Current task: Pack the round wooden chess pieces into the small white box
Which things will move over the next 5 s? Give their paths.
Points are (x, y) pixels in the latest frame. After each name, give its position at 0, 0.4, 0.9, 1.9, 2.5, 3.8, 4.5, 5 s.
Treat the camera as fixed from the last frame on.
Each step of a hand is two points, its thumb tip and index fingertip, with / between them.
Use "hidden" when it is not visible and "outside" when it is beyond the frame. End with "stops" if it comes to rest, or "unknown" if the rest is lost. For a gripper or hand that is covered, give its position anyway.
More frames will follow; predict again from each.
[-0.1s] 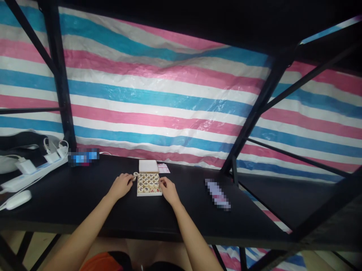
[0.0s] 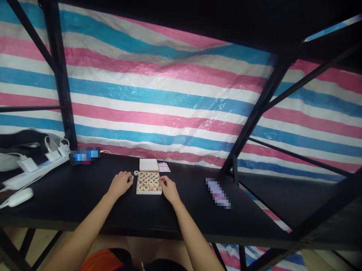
folded red-lined chessboard sheet: (164, 167) (164, 167) (164, 167) (164, 167) (164, 167) (165, 176) (164, 174) (167, 175)
round wooden chess piece: (132, 178) (147, 187) (149, 188) hidden hidden hidden hidden hidden
left hand: (132, 179)/(133, 180) (150, 189)/(151, 189) (151, 189)/(152, 191) (135, 177)/(136, 178) (143, 179)/(144, 178) (143, 185)/(143, 174) (141, 180)/(143, 174) (141, 180)/(144, 177)
right hand: (161, 180)/(158, 180) (161, 180)/(157, 180) (160, 180)/(157, 180) (160, 180)/(158, 178) (159, 182)/(158, 182) (166, 178)/(170, 172) (168, 173)/(171, 166) (173, 168)/(175, 165)

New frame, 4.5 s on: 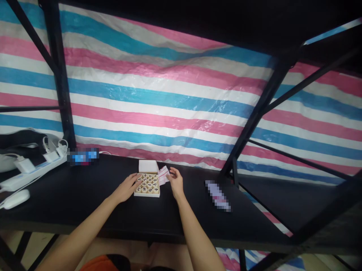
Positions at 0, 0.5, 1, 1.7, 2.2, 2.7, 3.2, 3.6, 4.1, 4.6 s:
printed box lid with white inside: (149, 166) (149, 166) (149, 166) (149, 166) (149, 166) (149, 166) (150, 167) (158, 166) (150, 167) (148, 185)
folded red-lined chessboard sheet: (163, 175) (166, 177) (161, 181) (163, 184) (165, 177) (145, 183) (147, 183) (147, 183) (147, 183) hidden
left hand: (140, 182)/(142, 176) (140, 182)/(143, 179) (142, 184)/(144, 186) (142, 183)/(143, 186) (140, 180)/(141, 181) (139, 181)/(140, 179) (139, 184)/(142, 179) (141, 172)/(142, 169) (133, 163)/(142, 165) (143, 177)/(141, 177)
right hand: (167, 175)/(170, 168) (173, 170)/(174, 167) (165, 177)/(164, 173) (166, 182)/(164, 177) (170, 181)/(166, 179) (143, 185)/(145, 182) (160, 172)/(159, 174) (166, 171)/(165, 172) (162, 173)/(160, 168) (157, 177)/(156, 177)

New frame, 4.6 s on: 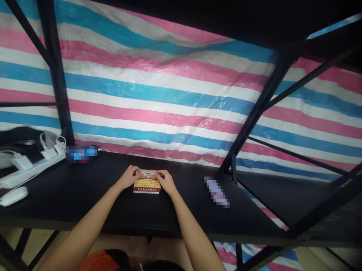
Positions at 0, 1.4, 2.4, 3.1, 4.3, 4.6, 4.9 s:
small white box tray: (147, 188) (150, 175) (149, 173) (148, 177) (150, 171) hidden hidden
printed box lid with white inside: (147, 181) (151, 184) (150, 170) (153, 172) (150, 168) stops
left hand: (143, 173)/(140, 174) (141, 173)/(146, 168) (142, 169)/(142, 171) (146, 174)/(147, 171) (141, 171)/(142, 163) stops
right hand: (156, 174)/(155, 174) (159, 174)/(156, 170) (159, 170)/(157, 174) (150, 176)/(143, 185) (158, 173)/(158, 168) (159, 172)/(160, 168) (159, 172)/(164, 162)

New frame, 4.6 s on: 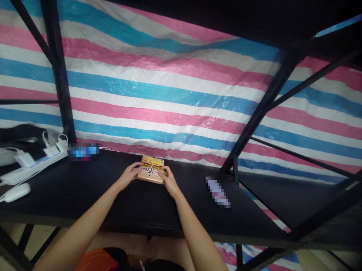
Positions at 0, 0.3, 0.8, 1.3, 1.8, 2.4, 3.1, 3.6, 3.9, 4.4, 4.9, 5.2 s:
small white box tray: hidden hidden hidden hidden hidden (151, 169) (151, 172) (152, 174) (152, 177) hidden hidden hidden
printed box lid with white inside: (151, 170) (152, 168) (152, 179) (152, 171) (149, 173) (151, 177) (150, 175) (153, 171) (158, 174) (152, 175) (146, 175) (148, 173)
left hand: (142, 167)/(143, 161) (145, 171)/(143, 162) (145, 174)/(147, 176) (143, 167)/(148, 173) (145, 169)/(147, 171) (141, 172)/(144, 167) (143, 169)/(143, 171) (139, 165)/(142, 160) (137, 171)/(144, 158) (143, 168)/(144, 169) (145, 173)/(147, 177) (143, 168)/(143, 171)
right hand: (160, 171)/(161, 167) (160, 171)/(165, 161) (161, 170)/(158, 168) (161, 170)/(159, 169) (158, 172)/(156, 173) (159, 175)/(159, 169) (159, 171)/(157, 172) (160, 173)/(155, 177) (156, 179)/(151, 182) (163, 169)/(161, 164) (167, 171)/(156, 166) (164, 168)/(158, 168)

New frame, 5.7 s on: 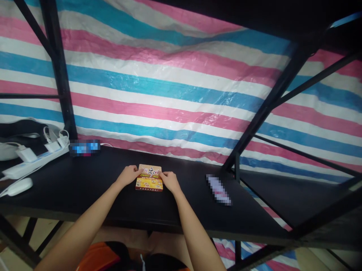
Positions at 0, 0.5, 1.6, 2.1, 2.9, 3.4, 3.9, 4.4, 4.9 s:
printed box lid with white inside: (149, 178) (153, 167) (146, 156) (149, 158) stops
folded red-lined chessboard sheet: hidden (150, 179) (150, 179) (149, 175) (148, 175) (148, 176) (149, 179) (151, 176) (163, 166)
left hand: (143, 170)/(137, 175) (144, 162)/(143, 163) (139, 164)/(140, 161) (136, 167)/(141, 166) (136, 165)/(140, 167) (137, 165)/(142, 166) (139, 166)/(143, 168) (139, 166)/(143, 169) (139, 166)/(143, 163)
right hand: (159, 171)/(160, 180) (165, 163)/(162, 162) (155, 163)/(155, 160) (160, 170)/(155, 168) (160, 169)/(155, 166) (161, 168)/(155, 165) (160, 166)/(157, 164) (155, 171)/(155, 166) (167, 165)/(167, 160)

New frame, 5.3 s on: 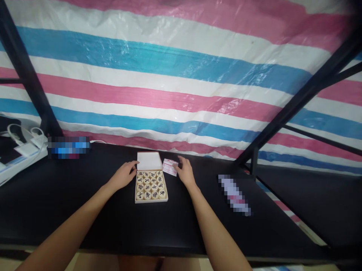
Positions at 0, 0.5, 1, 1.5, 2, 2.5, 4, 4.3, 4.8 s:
small white box tray: (151, 186) (151, 186) (151, 187) (151, 178) stops
round wooden chess piece: hidden hidden hidden hidden hidden hidden hidden (159, 170) (169, 168)
right hand: (176, 164)/(178, 156) (168, 172)/(165, 166) (162, 175)/(159, 170) (163, 171)/(158, 165) (164, 171)/(154, 167) (164, 172)/(158, 168) (164, 173)/(155, 167) (162, 173)/(155, 166) (169, 170)/(168, 167)

